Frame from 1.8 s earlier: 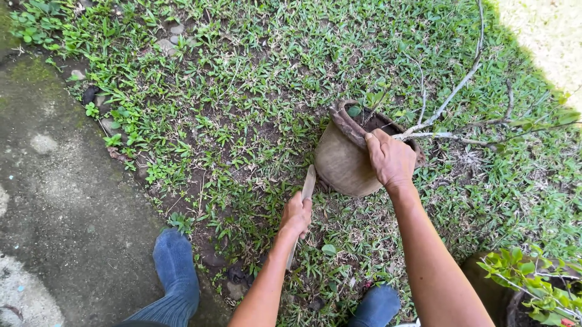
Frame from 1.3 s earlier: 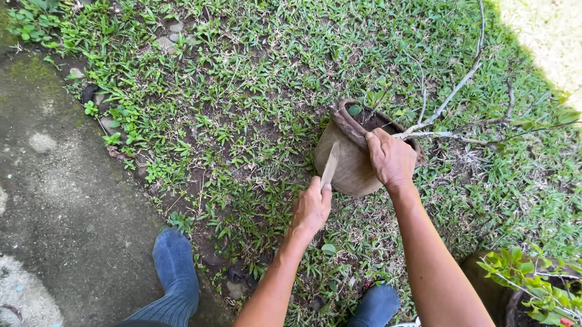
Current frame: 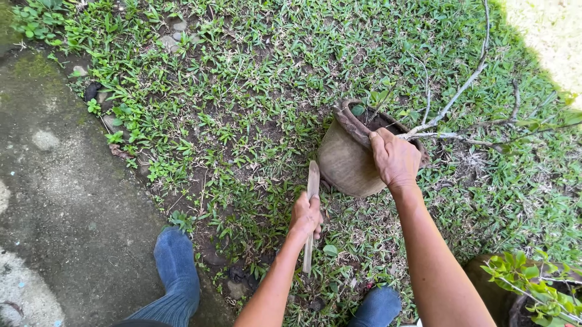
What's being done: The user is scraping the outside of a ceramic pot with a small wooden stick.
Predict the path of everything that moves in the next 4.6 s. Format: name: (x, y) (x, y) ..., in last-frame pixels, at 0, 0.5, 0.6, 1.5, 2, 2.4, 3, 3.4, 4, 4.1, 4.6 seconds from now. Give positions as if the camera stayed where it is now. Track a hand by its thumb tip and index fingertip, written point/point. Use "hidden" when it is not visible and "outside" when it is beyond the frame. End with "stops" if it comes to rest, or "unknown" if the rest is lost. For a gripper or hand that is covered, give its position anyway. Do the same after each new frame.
flat wooden stick: (310, 215) (318, 203) (313, 211) (312, 202) (308, 207) (309, 206) (314, 202) (309, 205) (305, 209) (309, 205) (301, 216)
left hand: (315, 195)/(317, 200) (326, 190)/(324, 194) (320, 194)/(319, 198) (319, 189)/(316, 191) (315, 188)/(313, 194) (316, 188)/(315, 193) (323, 183)/(322, 187) (317, 186)/(316, 190) (313, 190)/(313, 195) (318, 186)/(318, 190) (309, 199)/(308, 200)

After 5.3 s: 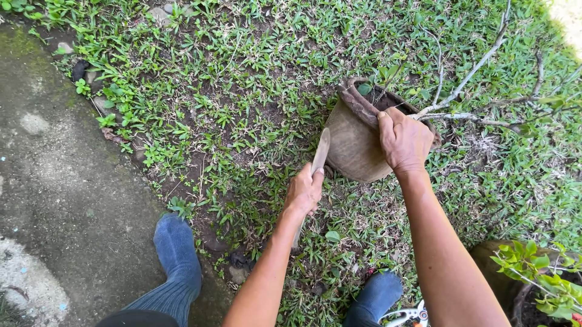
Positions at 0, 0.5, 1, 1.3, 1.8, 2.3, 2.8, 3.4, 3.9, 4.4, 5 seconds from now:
flat wooden stick: (310, 187) (304, 197) (308, 188) (305, 200) (314, 187) (306, 193) (307, 199) (319, 183) (311, 198) (340, 184) (329, 184)
left hand: (320, 169)/(319, 172) (312, 179)/(312, 179) (317, 170)/(317, 174) (314, 182)/(313, 181) (324, 169)/(323, 173) (315, 174)/(315, 174) (317, 179)/(317, 185) (328, 171)/(325, 176) (320, 179)/(319, 185) (345, 176)/(342, 184) (334, 169)/(334, 175)
right hand: (382, 113)/(386, 123) (382, 113)/(387, 124) (384, 112)/(388, 125) (384, 111)/(389, 123) (383, 112)/(388, 125) (386, 110)/(391, 123) (386, 109)/(392, 122) (386, 111)/(392, 124) (387, 114)/(393, 127) (391, 128)/(396, 137) (394, 134)/(400, 145)

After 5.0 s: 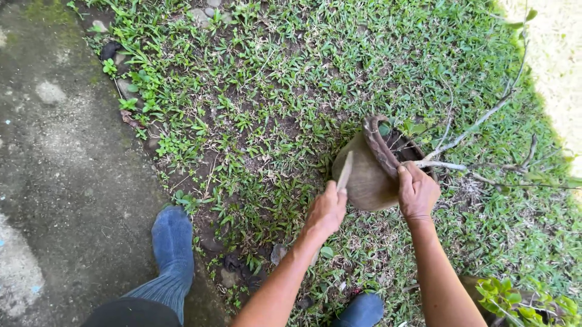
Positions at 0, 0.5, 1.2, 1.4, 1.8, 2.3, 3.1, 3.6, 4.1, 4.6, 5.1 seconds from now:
brown ceramic pot with a small branching plant: (380, 166) (382, 166) (382, 167) (382, 167) (381, 164) (382, 164) (382, 164) (379, 170) (379, 185) (380, 192) (383, 191)
flat wooden stick: (334, 203) (327, 208) (329, 206) (320, 210) (341, 203) (317, 209) (318, 214) (318, 219) (318, 239) stops
left hand: (341, 190)/(339, 195) (336, 188)/(334, 193) (338, 190)/(335, 195) (327, 193)/(327, 200) (351, 185)/(347, 190) (325, 191)/(323, 194) (326, 195)/(324, 202) (325, 196)/(325, 201) (325, 218)/(326, 221) (326, 221)/(316, 214) (326, 225)/(322, 224)
right hand: (402, 167)/(404, 177) (400, 171)/(404, 182) (400, 171)/(404, 182) (400, 172)/(404, 184) (398, 170)/(405, 181) (399, 171)/(405, 182) (398, 171)/(404, 182) (370, 195)/(378, 202) (379, 222)/(384, 226) (373, 234)/(374, 226) (343, 223)/(360, 202)

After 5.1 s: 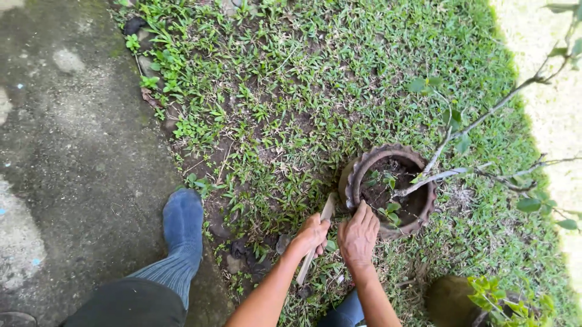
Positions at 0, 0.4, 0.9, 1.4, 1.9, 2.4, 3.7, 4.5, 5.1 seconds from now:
brown ceramic pot with a small branching plant: (387, 191) (389, 190) (397, 175) (399, 176) (404, 178) (408, 180) (406, 178) (413, 178) (412, 180)
flat wooden stick: (316, 238) (317, 234) (333, 230) (385, 226) (373, 237) (383, 233) (383, 225) (379, 228) (385, 225)
left hand: (327, 220)/(322, 220) (326, 217)/(322, 219) (341, 210)/(337, 210) (395, 216)/(390, 217) (382, 219)/(377, 221) (394, 217)/(390, 222) (390, 218)/(386, 218) (385, 223)/(380, 221) (393, 221)/(390, 218)
right hand: (346, 219)/(365, 200) (350, 201)/(363, 198) (402, 175)/(414, 179) (411, 172)/(423, 173) (417, 170)/(428, 173) (423, 169)/(432, 172) (428, 163)/(426, 173) stops

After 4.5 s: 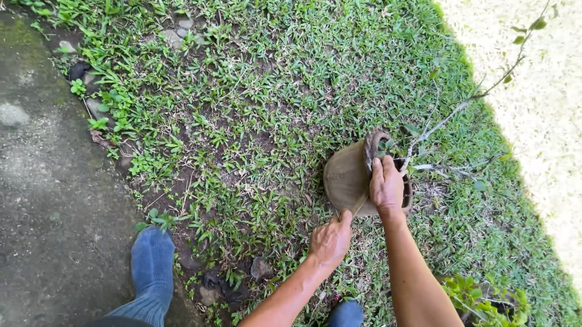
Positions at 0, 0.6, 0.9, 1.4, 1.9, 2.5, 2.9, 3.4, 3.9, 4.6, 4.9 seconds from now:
flat wooden stick: (340, 228) (345, 224) (344, 229) (339, 227) (332, 219) (324, 215) (313, 218) (317, 217) (320, 216) (312, 217) (326, 219)
left hand: (346, 222)/(341, 221) (352, 219)/(348, 217) (349, 221)/(346, 220) (345, 218)/(342, 220) (337, 210)/(336, 213) (332, 207)/(325, 197) (319, 207)/(314, 203) (320, 214)/(315, 209) (327, 214)/(323, 213) (319, 209)/(314, 207) (333, 217)/(328, 216)

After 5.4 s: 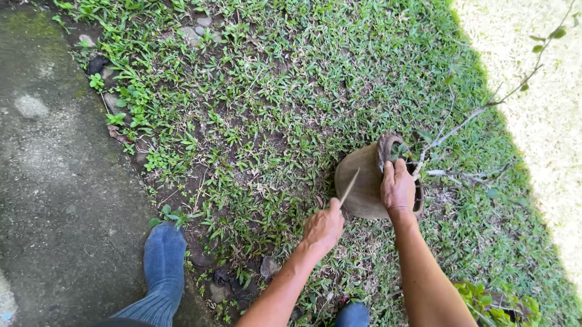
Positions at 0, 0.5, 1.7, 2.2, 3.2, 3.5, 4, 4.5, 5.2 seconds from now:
flat wooden stick: (331, 218) (319, 215) (331, 209) (334, 209) (313, 219) (327, 215) (329, 220) (320, 222) (321, 223)
left hand: (337, 213)/(334, 212) (326, 207)/(324, 210) (339, 203)/(336, 204) (341, 205)/(337, 205) (321, 210)/(319, 213) (334, 207)/(330, 208) (337, 210)/(334, 212) (326, 213)/(323, 214) (328, 215)/(326, 218)

